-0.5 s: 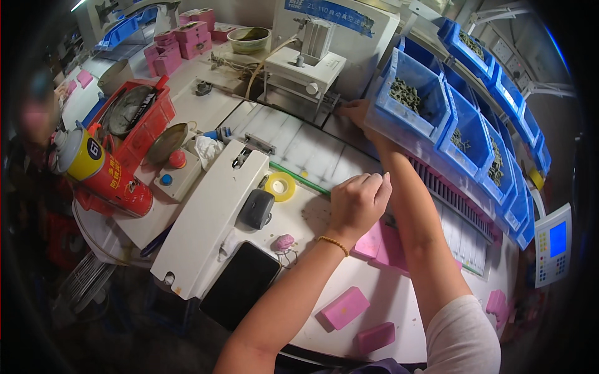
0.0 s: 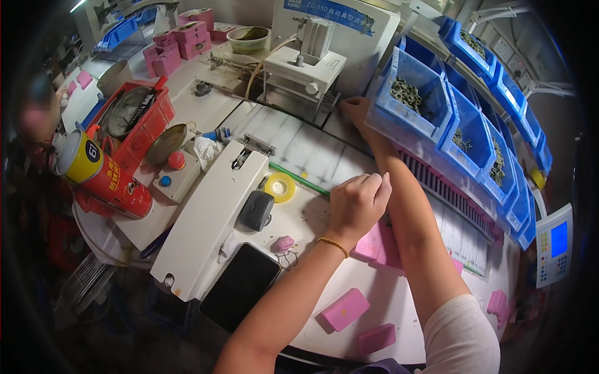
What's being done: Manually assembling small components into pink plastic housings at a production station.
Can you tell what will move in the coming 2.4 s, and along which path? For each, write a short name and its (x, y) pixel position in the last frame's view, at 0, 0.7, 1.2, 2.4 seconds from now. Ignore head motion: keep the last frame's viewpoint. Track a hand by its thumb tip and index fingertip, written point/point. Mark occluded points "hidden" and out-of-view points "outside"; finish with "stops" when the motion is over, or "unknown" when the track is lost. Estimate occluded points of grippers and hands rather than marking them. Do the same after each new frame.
left hand: (386, 175)/(371, 195) (387, 175)/(371, 196) (385, 175)/(369, 195) (409, 167)/(404, 172)
right hand: (342, 103)/(347, 102) (346, 100)/(348, 98) (342, 94)/(345, 94) (416, 180)/(409, 178)

